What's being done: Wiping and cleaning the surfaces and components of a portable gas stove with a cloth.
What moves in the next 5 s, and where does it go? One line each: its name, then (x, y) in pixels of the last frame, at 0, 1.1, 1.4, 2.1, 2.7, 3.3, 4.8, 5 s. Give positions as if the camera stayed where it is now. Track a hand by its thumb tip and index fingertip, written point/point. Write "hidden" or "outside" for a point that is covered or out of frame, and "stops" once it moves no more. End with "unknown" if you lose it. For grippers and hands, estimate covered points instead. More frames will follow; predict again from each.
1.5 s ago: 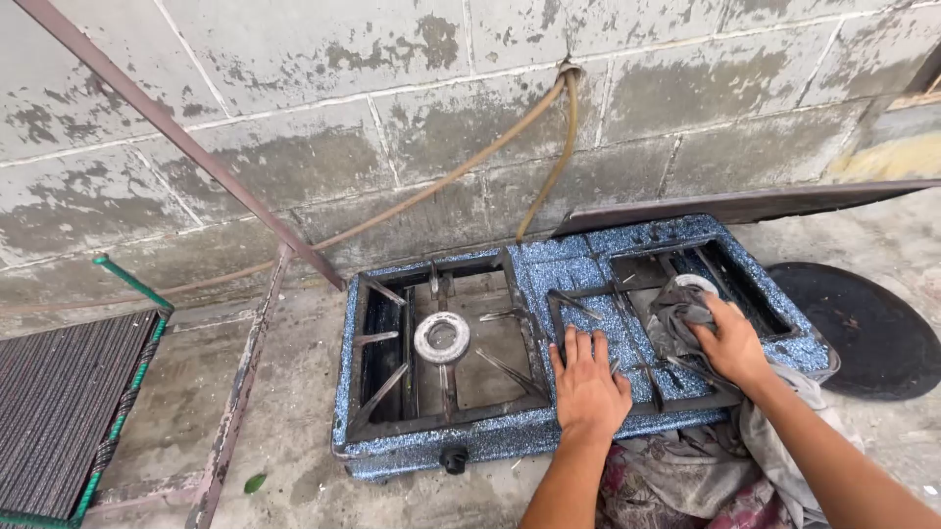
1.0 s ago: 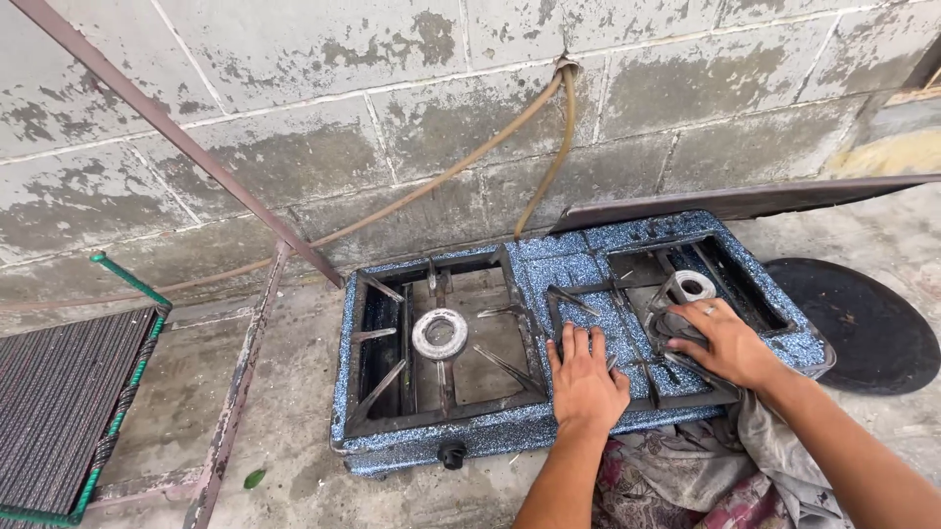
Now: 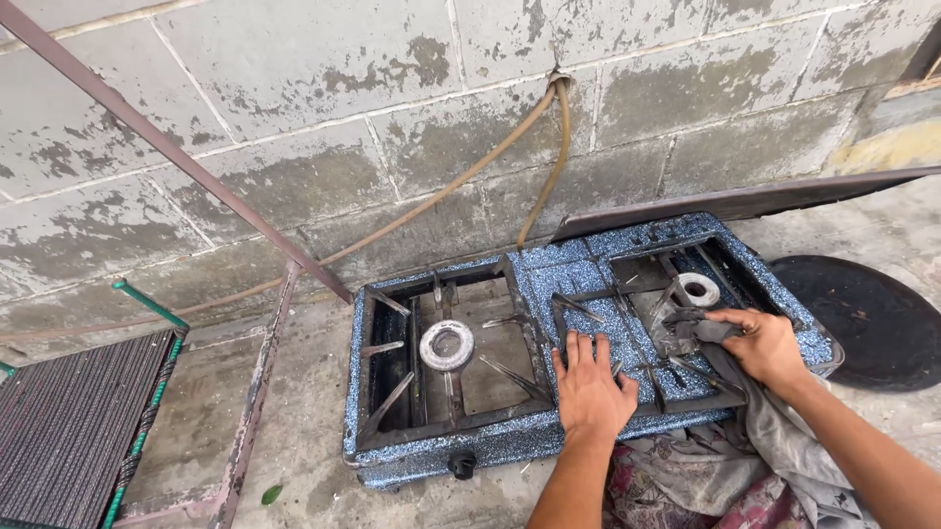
grey cleaning cloth: (747, 385) (760, 397) (776, 391) (773, 427) (764, 384) (767, 401) (738, 380) (750, 353)
left hand: (622, 377)/(596, 335) (620, 373)/(596, 329) (619, 373)/(598, 331) (621, 376)/(600, 333) (619, 370)/(599, 329) (625, 351)/(590, 336) stops
right hand: (724, 342)/(710, 312) (666, 348)/(675, 324) (653, 321)/(688, 332) (656, 358)/(662, 345) (701, 305)/(691, 284) (692, 307)/(682, 292) (653, 259)/(659, 242) (649, 276)/(646, 270)

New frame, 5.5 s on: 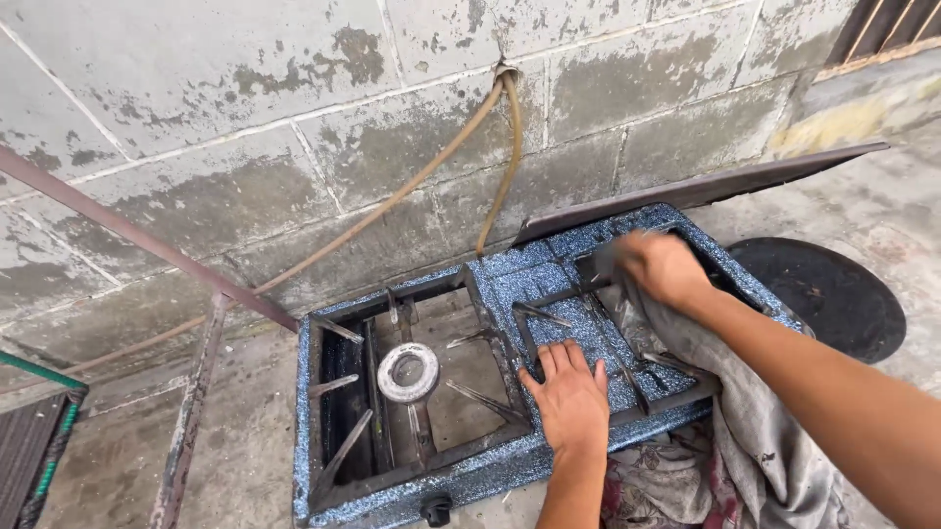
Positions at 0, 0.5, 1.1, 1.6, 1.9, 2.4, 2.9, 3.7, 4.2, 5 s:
grey cleaning cloth: (728, 375) (747, 390) (742, 365) (750, 367) (724, 374) (709, 342) (703, 347) (699, 344) (691, 352) (732, 375)
right hand: (619, 272)/(607, 258) (646, 308)/(611, 295) (692, 224)/(687, 207) (623, 312)/(618, 303) (593, 274)/(589, 260) (577, 294)/(577, 280) (570, 286)/(579, 285) (571, 254)/(587, 264) (510, 309)/(523, 293) (597, 342)/(604, 336)

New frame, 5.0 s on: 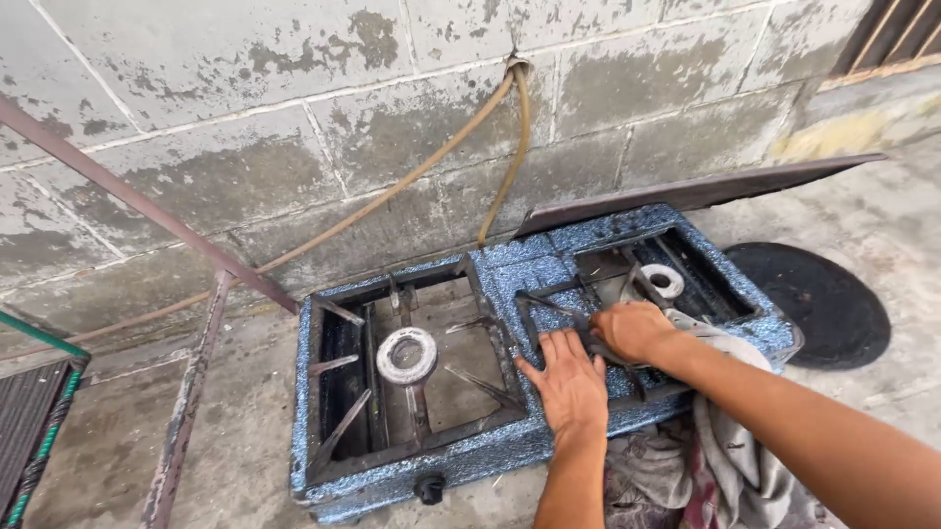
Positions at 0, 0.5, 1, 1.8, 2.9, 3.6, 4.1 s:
grey cleaning cloth: (720, 367) (682, 332) (672, 338) (683, 341) (691, 364) (706, 372) (765, 359)
left hand: (600, 356)/(567, 334) (577, 335)/(522, 310) (544, 358)/(496, 335) (540, 354)/(496, 335) (538, 378)/(494, 338) (537, 373)/(498, 334) (548, 357)/(520, 340)
right hand: (593, 332)/(601, 327) (531, 299)/(529, 282) (549, 337)/(530, 336) (554, 338)/(529, 330) (581, 372)/(556, 376) (593, 377)/(574, 378) (813, 268)/(806, 255)

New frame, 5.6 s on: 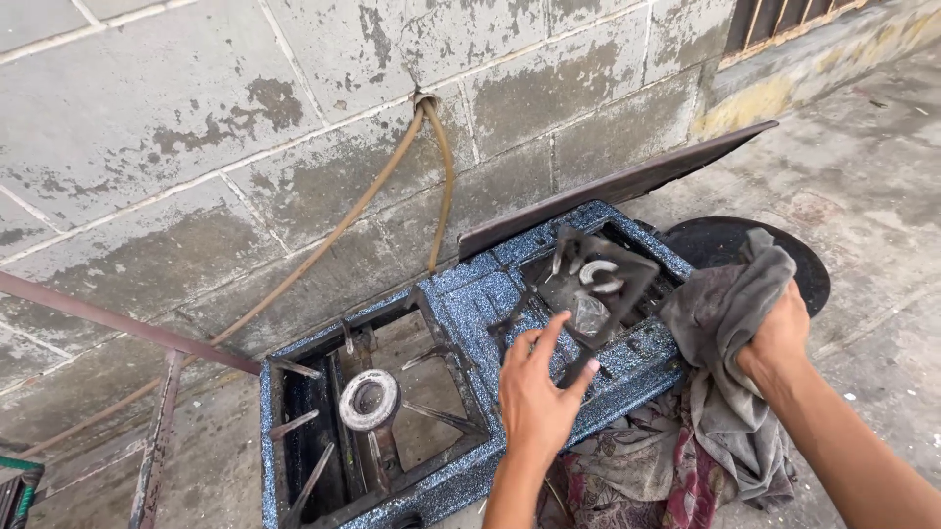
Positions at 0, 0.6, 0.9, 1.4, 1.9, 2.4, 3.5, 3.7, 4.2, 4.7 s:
grey cleaning cloth: (723, 345) (647, 359) (679, 389) (699, 388) (696, 411) (691, 413) (649, 410) (647, 415) (647, 411) (664, 354)
black square pan support grate: (588, 301) (521, 336) (522, 342) (528, 343) (526, 338) (525, 332) (525, 340) (527, 335) (529, 334) (535, 330)
left hand: (595, 368)/(561, 316) (484, 356)/(489, 347) (480, 352)/(492, 348) (473, 362)/(488, 363) (481, 364)/(492, 366) (481, 370)/(489, 382) (480, 376)/(488, 380) (478, 364)/(447, 350) (541, 345)/(513, 338) (548, 364)/(518, 364)
right hand: (779, 263)/(766, 252) (651, 267)/(641, 272) (594, 344)/(593, 315) (607, 343)/(604, 316) (595, 366)/(604, 352) (571, 389)/(576, 370) (608, 322)/(612, 310) (622, 329)/(634, 334) (626, 335)/(628, 332) (594, 267)/(593, 251)

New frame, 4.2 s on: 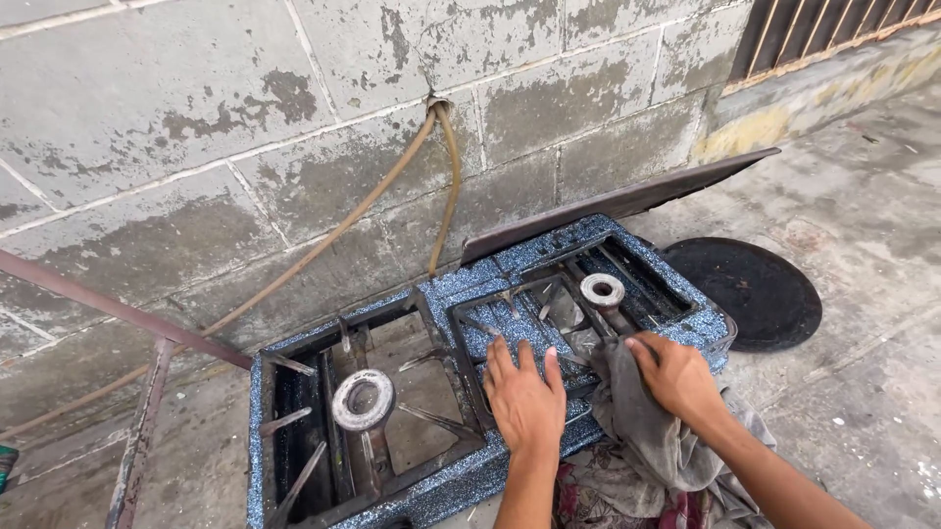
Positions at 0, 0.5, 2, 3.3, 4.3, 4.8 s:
grey cleaning cloth: (650, 419) (668, 363) (670, 388) (663, 393) (657, 384) (667, 423)
black square pan support grate: (534, 338) (539, 333) (548, 350) (549, 353) (543, 351) (544, 345)
left hand: (548, 349)/(519, 341) (554, 368)/(523, 367) (565, 386)/(532, 381) (560, 385)/(529, 382) (557, 383)/(530, 382) (552, 384)/(530, 383)
right hand: (632, 343)/(633, 340) (600, 274)/(600, 258) (574, 277)/(584, 274) (584, 298)/(595, 288) (581, 291)/(590, 281) (618, 355)/(632, 342)

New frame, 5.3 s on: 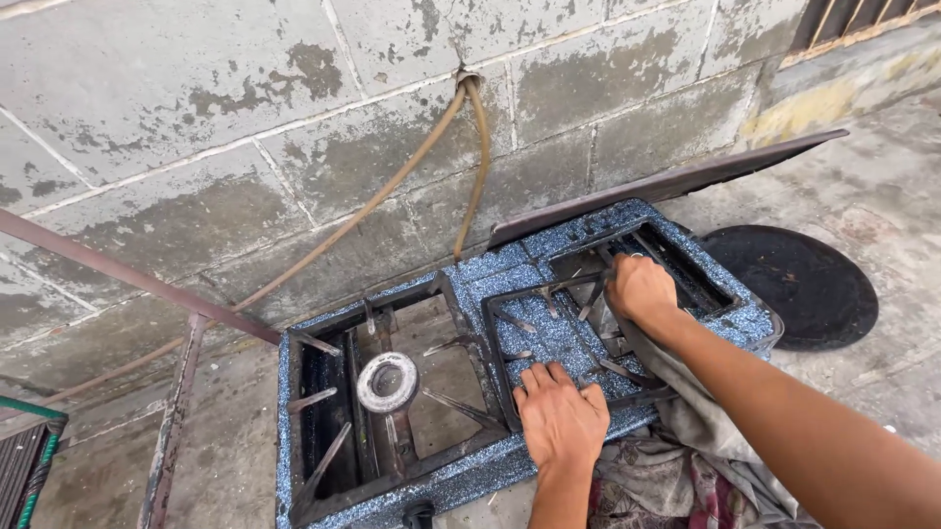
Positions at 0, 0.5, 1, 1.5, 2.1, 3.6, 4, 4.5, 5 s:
grey cleaning cloth: (688, 394) (687, 435) (687, 405) (693, 413) (684, 431) (738, 457) (729, 455) (705, 461) (692, 463)
black square pan support grate: (573, 344) (571, 354) (571, 354) (569, 352) (572, 357) (559, 353) (555, 349) stops
left hand: (584, 386)/(557, 382) (580, 386)/(550, 386) (584, 389)/(555, 385) (583, 386)/(549, 378) (584, 389)/(556, 385) (582, 381)/(548, 382) (581, 373)/(549, 374) (536, 362)/(498, 318) (526, 349)/(486, 321)
right hand: (606, 283)/(615, 273) (648, 350)/(663, 337) (617, 293)/(627, 289) (630, 318)/(643, 305) (639, 329)/(660, 325) (625, 410)/(639, 394) (618, 387)/(636, 387) (626, 353)/(646, 344) (547, 397)/(555, 382)

